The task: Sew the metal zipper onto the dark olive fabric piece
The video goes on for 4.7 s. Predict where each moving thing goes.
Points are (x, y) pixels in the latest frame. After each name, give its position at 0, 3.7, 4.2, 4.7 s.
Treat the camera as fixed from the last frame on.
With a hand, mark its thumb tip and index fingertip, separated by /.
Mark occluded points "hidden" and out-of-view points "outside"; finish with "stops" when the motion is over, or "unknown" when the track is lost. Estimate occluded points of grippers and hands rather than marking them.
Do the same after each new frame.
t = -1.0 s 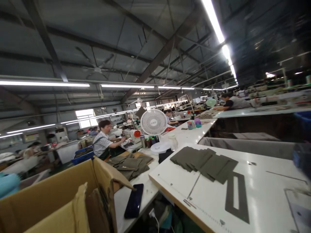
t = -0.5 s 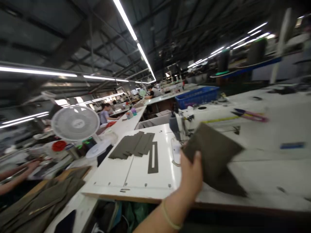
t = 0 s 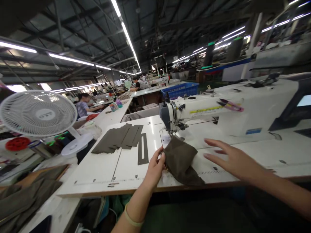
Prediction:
dark olive fabric piece with metal zipper: (182, 161) (197, 152) (208, 158) (204, 158)
left hand: (166, 154)/(163, 149) (187, 167)/(185, 154) (195, 174)/(185, 144) (196, 175)/(183, 141)

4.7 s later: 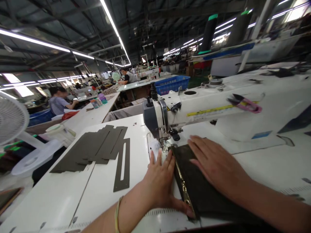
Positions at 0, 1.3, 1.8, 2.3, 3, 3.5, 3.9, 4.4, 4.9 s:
dark olive fabric piece with metal zipper: (207, 184) hidden hidden (194, 165) (196, 163) (199, 159) (199, 159) (199, 166) (190, 161)
olive rectangular strip with a slot: (122, 163) hidden hidden (149, 172) (171, 170) (158, 164) (156, 163) (168, 173) (170, 166)

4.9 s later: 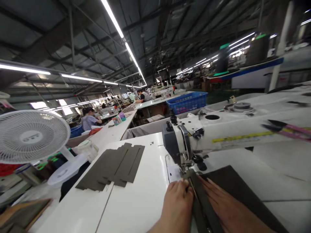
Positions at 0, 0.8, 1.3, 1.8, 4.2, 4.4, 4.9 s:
dark olive fabric piece with metal zipper: (228, 201) (222, 187) (222, 191) (224, 195) (219, 176) (218, 172) (210, 181)
olive rectangular strip with a slot: (199, 202) (198, 191) (197, 192) (200, 200) (192, 175) (191, 173) (193, 183)
left hand: (193, 191)/(194, 189) (187, 181)/(190, 180) (188, 183)/(192, 179) (192, 187)/(193, 183) (184, 181)/(188, 180) (183, 184)/(191, 179) (182, 192)/(189, 185)
right hand: (211, 209)/(192, 186) (206, 200)/(187, 181) (208, 200)/(189, 178) (208, 198)/(190, 177) (203, 192)/(193, 195) (203, 190)/(193, 189) (195, 170)/(194, 176)

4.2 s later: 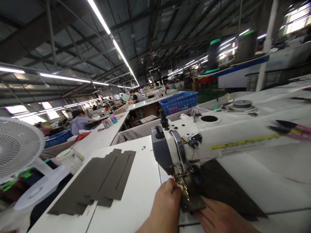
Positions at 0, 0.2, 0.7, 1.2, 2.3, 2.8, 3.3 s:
dark olive fabric piece with metal zipper: (219, 188) (218, 184) (209, 195) (209, 193) (216, 188) (210, 175) (207, 175)
olive rectangular strip with a slot: (189, 189) (187, 187) (190, 199) (193, 196) (191, 196) (186, 184) (183, 183)
left hand: (180, 196)/(184, 194) (179, 201)/(188, 194) (178, 212)/(185, 201) (188, 207)/(193, 209) (188, 208)/(192, 207) (180, 190)/(183, 193) (179, 189)/(180, 193)
right hand: (203, 213)/(191, 217) (203, 211)/(190, 210) (191, 182)/(191, 188) (190, 180)/(195, 188) (206, 208)/(189, 211) (196, 189)/(190, 197) (195, 186)/(188, 191)

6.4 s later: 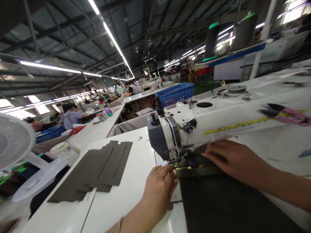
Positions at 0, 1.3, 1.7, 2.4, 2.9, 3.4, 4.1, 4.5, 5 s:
dark olive fabric piece with metal zipper: (221, 197) (217, 204) (217, 202) (211, 191) (210, 182) (207, 197) (204, 225) (202, 221) (199, 222)
olive rectangular strip with a slot: (202, 168) (209, 160) (208, 157) (207, 153) (206, 154) (198, 177) (208, 215) (208, 203) (196, 185)
left hand: (175, 177)/(177, 174) (178, 175)/(179, 176) (176, 171)/(177, 175) (176, 171)/(176, 173) (172, 169)/(175, 174) (173, 194)/(183, 195) (185, 206)/(198, 203) (194, 202)/(197, 199) (180, 188)/(184, 188)
right hand: (203, 149)/(202, 153) (189, 179)/(177, 172) (187, 176)/(176, 169) (185, 174)/(173, 168) (186, 174)/(173, 167) (230, 188)/(215, 182) (226, 221)/(219, 223) (226, 207)/(223, 217) outside

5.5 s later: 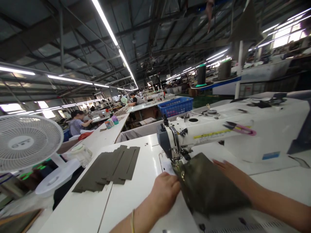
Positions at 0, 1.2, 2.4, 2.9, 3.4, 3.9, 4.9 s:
dark olive fabric piece with metal zipper: (207, 184) (212, 188) (206, 184) (205, 183) (204, 182) (208, 185) (196, 172)
olive rectangular strip with a slot: (185, 181) (189, 189) (190, 190) (191, 191) (189, 189) (191, 191) (183, 177)
left hand: (177, 183)/(179, 188) (181, 190)/(185, 182) (175, 188)/(183, 175) (178, 189)/(184, 175) (179, 192)/(185, 180) (183, 198)/(188, 183) (176, 176)/(184, 169)

